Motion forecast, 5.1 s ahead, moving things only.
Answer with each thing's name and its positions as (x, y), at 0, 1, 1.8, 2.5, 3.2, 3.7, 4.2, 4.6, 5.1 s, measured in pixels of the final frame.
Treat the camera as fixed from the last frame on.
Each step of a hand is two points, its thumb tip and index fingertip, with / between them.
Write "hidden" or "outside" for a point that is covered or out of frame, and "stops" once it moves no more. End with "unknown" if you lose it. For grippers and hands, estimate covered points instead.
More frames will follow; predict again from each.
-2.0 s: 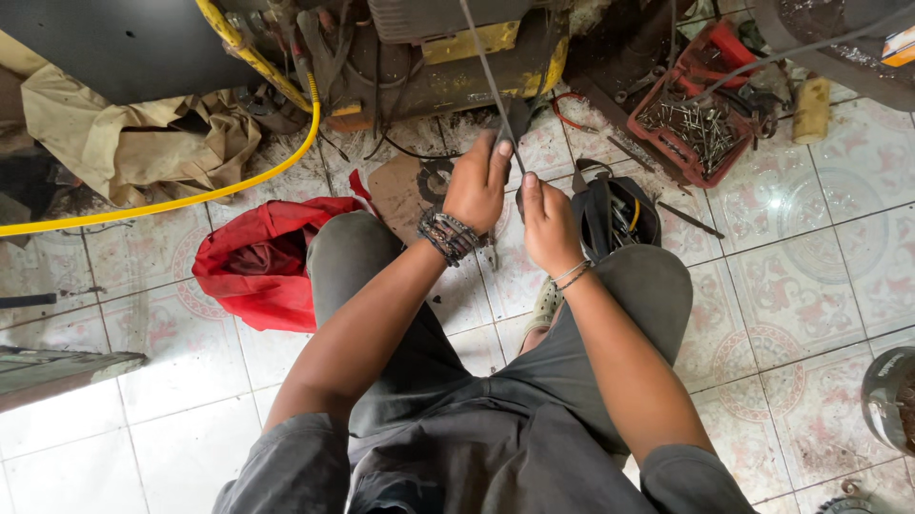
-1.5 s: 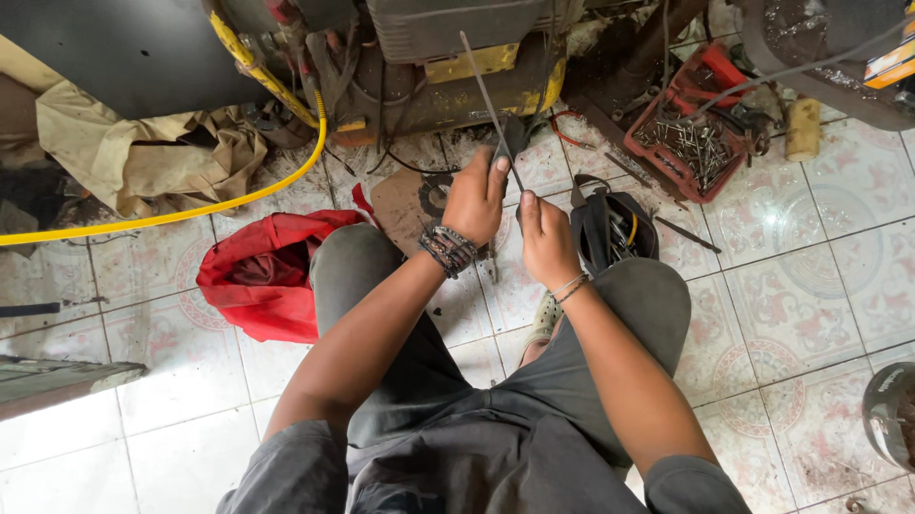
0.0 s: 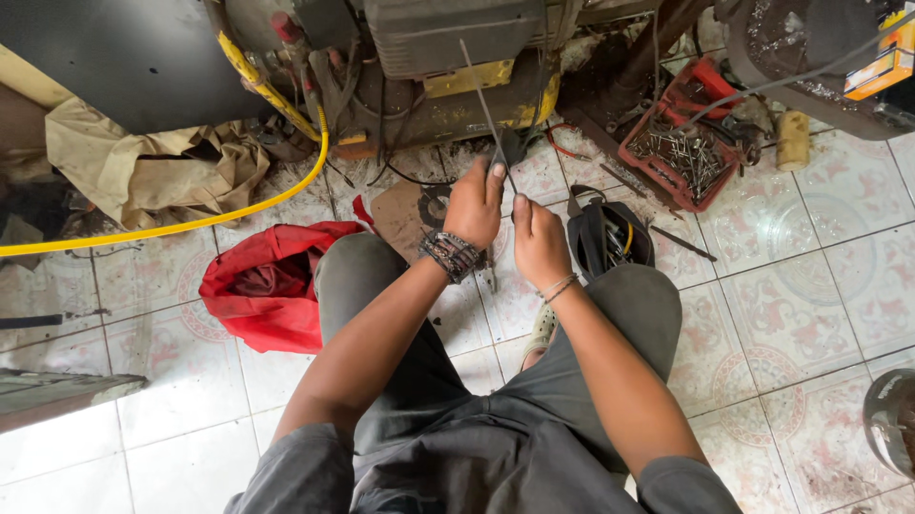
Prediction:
thin hacksaw blade: (489, 117) (486, 124) (492, 111) (487, 116) (485, 124) (491, 112) (570, 95) (597, 93) (559, 81)
dark curved clutch shoe: (505, 153) (502, 152) (516, 164) (510, 155) (504, 151) (515, 160) (484, 171) (485, 172) (486, 155)
left hand: (495, 166)/(499, 163) (490, 164)/(494, 160) (512, 181)/(510, 178) (504, 173)/(503, 167) (494, 165)/(494, 158) (510, 177)/(507, 173) (471, 154)/(500, 187) (446, 144)/(503, 167) (494, 184)/(485, 151)
right hand: (523, 195)/(517, 224) (522, 199)/(515, 228) (527, 190)/(517, 218) (524, 192)/(518, 221) (524, 197)/(517, 227) (526, 188)/(519, 219) (564, 184)/(531, 203) (573, 179)/(539, 187) (552, 189)/(537, 177)

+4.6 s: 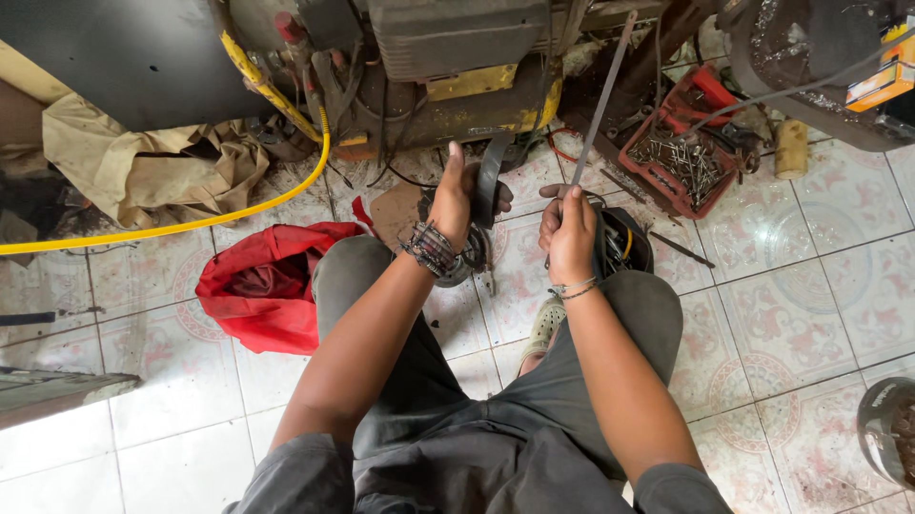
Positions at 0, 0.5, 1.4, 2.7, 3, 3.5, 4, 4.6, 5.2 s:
thin hacksaw blade: (603, 100) (566, 87) (540, 114) (499, 123) (496, 124) stops
dark curved clutch shoe: (489, 176) (490, 159) (501, 161) (503, 167) (502, 165) (502, 165) stops
left hand: (451, 147)/(507, 171) (498, 188)/(489, 155) (498, 198)/(496, 170) (500, 184)/(507, 170) (501, 183)/(508, 169) (493, 178)/(506, 162) (492, 172)/(504, 163) stops
right hand: (578, 185)/(543, 192) (556, 195)/(541, 182) (525, 205)/(522, 205) (529, 203)/(504, 231) (528, 206)/(504, 232) (530, 209)/(506, 235) (536, 205)/(518, 236) (532, 203)/(522, 239) (526, 202)/(518, 237)

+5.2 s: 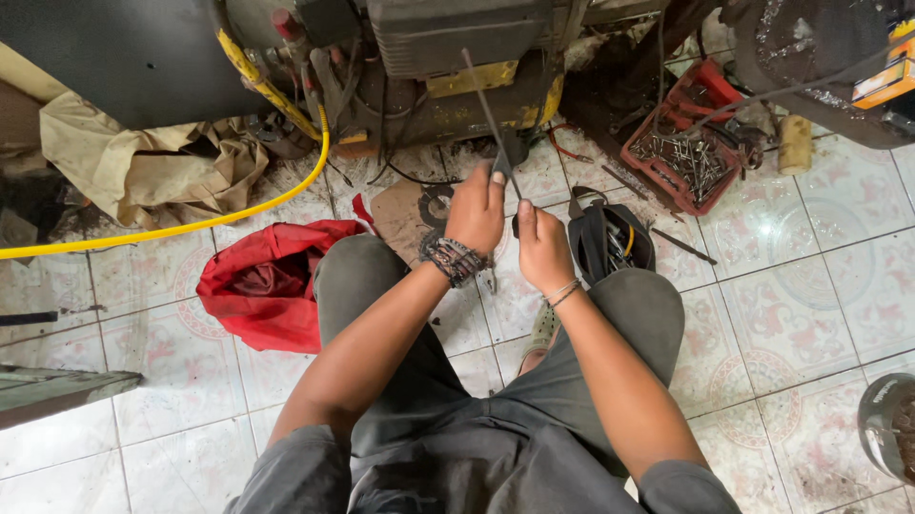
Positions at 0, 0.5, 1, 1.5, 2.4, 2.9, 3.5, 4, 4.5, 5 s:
thin hacksaw blade: (493, 126) (499, 112) (498, 113) (491, 125) (493, 120) (495, 111) (496, 111) (554, 92) (602, 93) (520, 109)
dark curved clutch shoe: (506, 157) (512, 163) (512, 164) (502, 158) (510, 161) (517, 167) (517, 167) (505, 174) (494, 177) (503, 165)
left hand: (496, 174)/(500, 166) (506, 178)/(509, 170) (506, 180)/(507, 170) (496, 173)/(500, 170) (501, 177)/(505, 172) (507, 184)/(508, 176) (509, 184)/(510, 177) (489, 172)/(505, 187) (464, 150)/(512, 172) (481, 162)/(496, 172)
right hand: (529, 202)/(521, 237) (532, 193)/(521, 228) (529, 194)/(519, 227) (526, 198)/(518, 232) (527, 195)/(520, 229) (531, 189)/(520, 223) (530, 189)/(519, 223) (561, 182)/(534, 216) (587, 179)/(551, 205) (543, 193)/(520, 222)

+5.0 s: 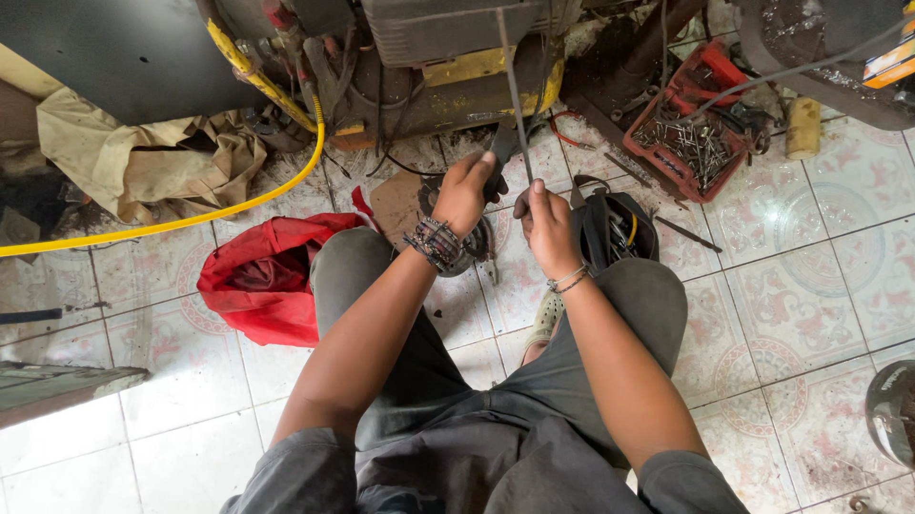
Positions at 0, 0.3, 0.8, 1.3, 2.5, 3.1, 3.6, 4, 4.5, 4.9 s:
thin hacksaw blade: (515, 96) (486, 110) (479, 115) (482, 114) (487, 104) (486, 103) (486, 108) (489, 99) (496, 102) (576, 73)
left hand: (476, 151)/(492, 161) (488, 157)/(501, 168) (483, 157)/(491, 147) (478, 156)/(495, 163) (504, 164)/(503, 162) (507, 166)/(505, 166) (501, 164)/(500, 165) (509, 166)/(506, 169) (508, 167)/(502, 172) (483, 153)/(504, 180)
right hand: (540, 181)/(517, 212) (526, 187)/(511, 219) (524, 191)/(512, 225) (525, 190)/(510, 224) (526, 183)/(517, 219) (525, 181)/(520, 217) (520, 186)/(519, 220) (526, 180)/(520, 214) (526, 183)/(522, 217) (575, 171)/(539, 193)

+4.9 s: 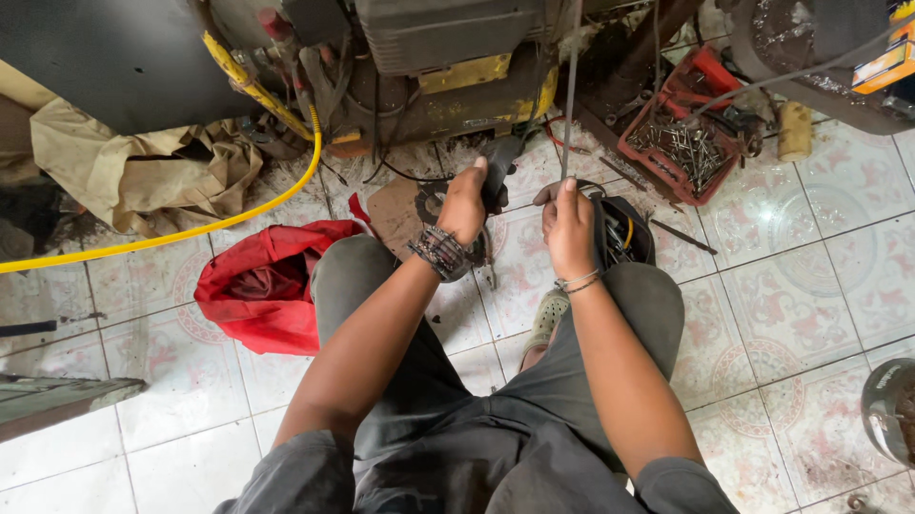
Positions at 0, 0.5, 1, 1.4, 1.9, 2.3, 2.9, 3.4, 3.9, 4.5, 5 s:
thin hacksaw blade: (572, 84) (566, 89) (520, 93) (485, 121) (506, 103) (484, 115) (480, 113) (477, 103) stops
dark curved clutch shoe: (497, 168) (503, 166) (502, 160) (497, 164) (502, 158) (500, 154) (493, 137) (508, 145) (500, 142) (503, 142) (497, 136)
left hand: (481, 162)/(501, 189) (504, 193)/(501, 167) (496, 196)/(493, 167) (499, 182)/(497, 161) (488, 170)/(505, 164) (488, 167)/(499, 159) (485, 150)/(492, 145) (503, 160)/(506, 156) (497, 155)/(497, 150) (497, 158)/(500, 153) (492, 152)/(497, 146)
right hand: (571, 180)/(536, 201) (566, 186)/(554, 170) (545, 189)/(533, 174) (530, 194)/(519, 194) (539, 182)/(526, 225) (530, 191)/(524, 226) (523, 187)/(511, 190) (523, 180)/(515, 181) stops

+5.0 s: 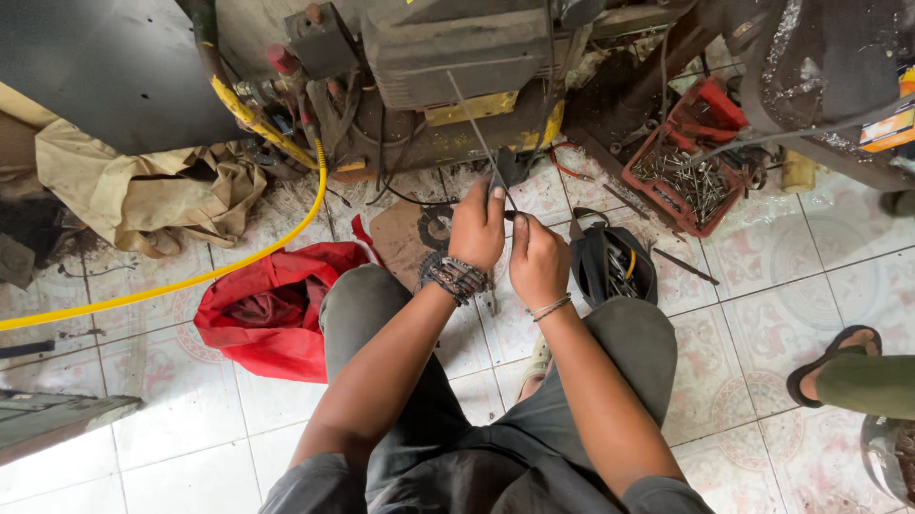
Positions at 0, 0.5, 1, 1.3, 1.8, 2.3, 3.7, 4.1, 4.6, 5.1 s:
thin hacksaw blade: (482, 141) (484, 138) (488, 135) (487, 133) (479, 140) (486, 136) (475, 147) (476, 131) (464, 118) (465, 93)
dark curved clutch shoe: (502, 173) (505, 175) (512, 179) (512, 179) (501, 173) (507, 177) (492, 189) (480, 177) (474, 170) (463, 173)
left hand: (497, 190)/(501, 181) (502, 191)/(503, 183) (509, 198)/(509, 190) (508, 197)/(508, 185) (498, 189)/(500, 180) (503, 193)/(504, 185) (495, 200)/(491, 197) (481, 192)/(485, 200) (477, 186)/(486, 192) (461, 198)/(465, 172)
right hand: (522, 219)/(514, 219) (522, 217)/(515, 217) (527, 215)/(518, 215) (525, 214)/(518, 214) (522, 218)/(513, 217) (523, 216)/(517, 215) (501, 214)/(496, 235) (505, 196)/(501, 226) (496, 190)/(493, 229) (498, 207)/(489, 247)

